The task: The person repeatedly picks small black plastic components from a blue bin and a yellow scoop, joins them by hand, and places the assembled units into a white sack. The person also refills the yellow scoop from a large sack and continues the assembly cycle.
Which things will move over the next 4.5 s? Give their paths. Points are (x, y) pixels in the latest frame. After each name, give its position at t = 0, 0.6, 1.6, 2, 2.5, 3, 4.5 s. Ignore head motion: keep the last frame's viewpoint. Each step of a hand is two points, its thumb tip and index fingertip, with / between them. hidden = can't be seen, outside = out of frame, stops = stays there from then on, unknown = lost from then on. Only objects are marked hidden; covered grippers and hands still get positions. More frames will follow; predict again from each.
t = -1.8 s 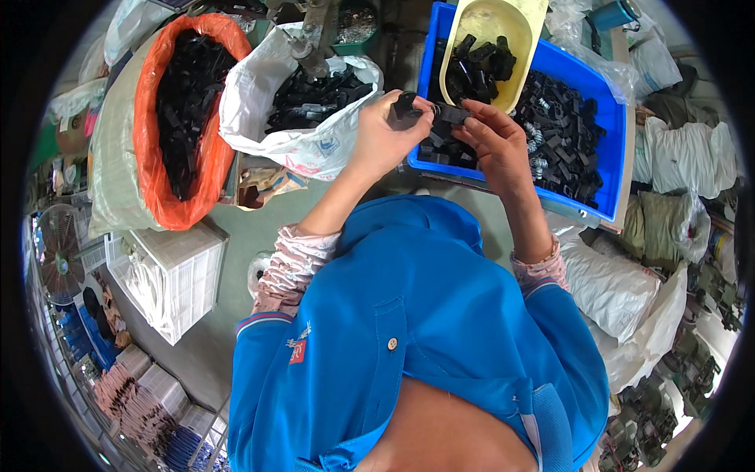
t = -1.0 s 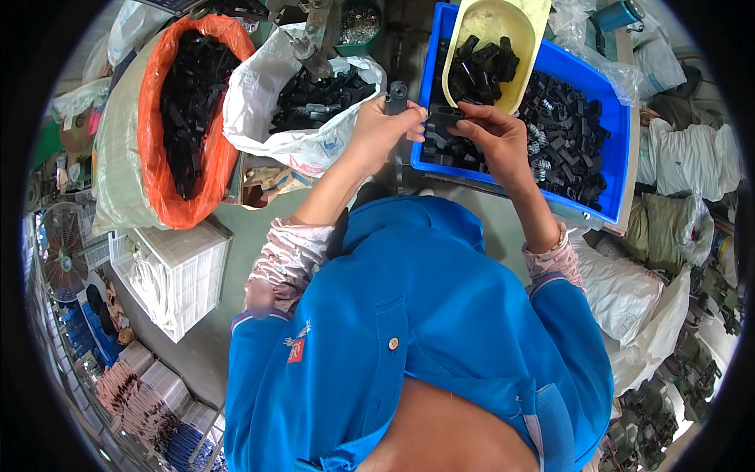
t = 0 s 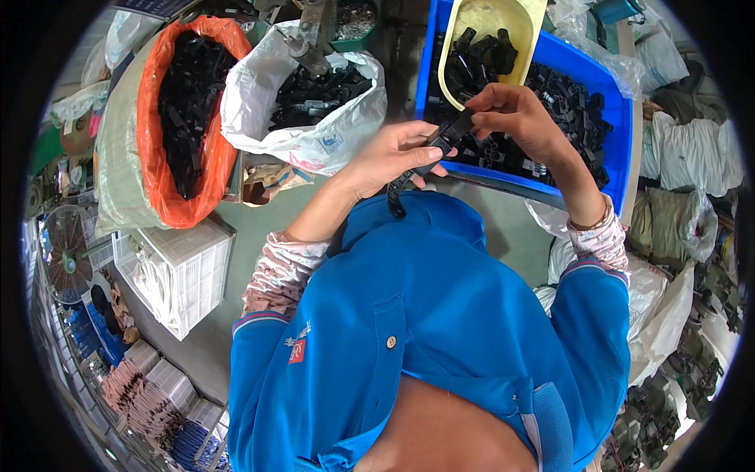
curved black plastic handle: (419, 163) (409, 159) (345, 92) (312, 87) (285, 67) (282, 50) hidden
small black plastic block: (461, 123) (440, 145) hidden hidden hidden hidden hidden
black plastic connector: hidden hidden (480, 61) (359, 63) (313, 51) (313, 33) hidden
left hand: (439, 152)/(448, 136) (433, 158)/(413, 156) (362, 98)/(347, 103) (327, 97)/(311, 97) (293, 79)/(290, 49) (289, 57)/(290, 34) (212, 119)/(202, 116)
right hand: (475, 119)/(468, 109) (455, 153)/(445, 145) (484, 50)/(477, 57) (367, 39)/(372, 54) (316, 40)/(316, 47) (328, 26)/(324, 22) (329, 28)/(327, 26)

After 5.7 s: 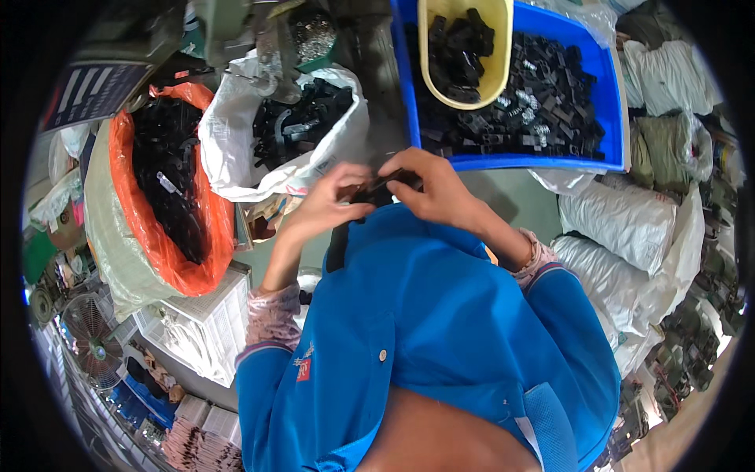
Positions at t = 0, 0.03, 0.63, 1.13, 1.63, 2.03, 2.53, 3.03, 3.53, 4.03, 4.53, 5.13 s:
curved black plastic handle: (368, 191) (374, 193) (444, 132) (433, 127) (454, 186) (446, 145) (435, 140) (426, 123) (406, 134) (385, 131) (348, 131) (340, 128)
small black plastic block: hidden hidden hidden hidden (485, 173) (477, 150) (473, 153) (455, 126) (433, 124) (411, 118) (400, 116) (394, 113)
small metal spring: hidden hidden hidden hidden hidden hidden (523, 122) (507, 117) hidden hidden hidden hidden
left hand: (366, 205)/(369, 178) (378, 206)/(383, 176) (464, 139)/(458, 124) (450, 137)/(444, 124) (473, 189)/(480, 166) (470, 160)/(468, 130) (461, 151)/(462, 133) (455, 144)/(447, 119) (442, 143)/(427, 122) (419, 135)/(404, 112) (380, 125)/(370, 118) (371, 125)/(365, 117)
right hand: (392, 186)/(389, 167) (395, 190)/(391, 171) (506, 135)/(504, 132) (475, 127)/(467, 116) (501, 187)/(482, 168) (539, 132)/(533, 124) (536, 126)/(529, 122) (516, 121)/(514, 116) (456, 127)/(448, 121) (429, 120)/(418, 111) (420, 120)/(408, 106) (417, 114)/(406, 99)

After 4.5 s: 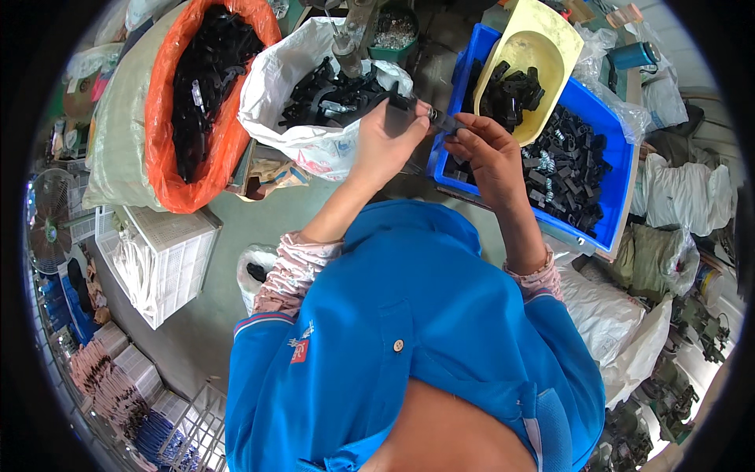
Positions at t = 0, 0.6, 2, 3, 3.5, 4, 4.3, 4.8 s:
curved black plastic handle: (399, 114) (391, 111) (417, 177) (424, 169) (415, 166) (382, 119) (374, 97) (337, 80)
small black plastic block: (447, 123) (441, 120) (469, 139) (457, 150) hidden hidden hidden hidden
black plastic connector: hidden hidden hidden hidden hidden (510, 101) (455, 82) (379, 64)
left hand: (428, 121)/(422, 113) (418, 120)/(415, 112) (441, 172)/(447, 151) (451, 171)/(453, 151) (430, 170)/(415, 163) (398, 131)/(381, 132) (385, 111)/(367, 108) (340, 92)/(326, 88)
right hand: (462, 133)/(455, 119) (459, 130)/(454, 115) (485, 133)/(476, 126) (468, 155)/(465, 147) (492, 139)/(490, 125) (519, 97)/(514, 88) (478, 87)/(471, 72) (391, 70)/(384, 56)

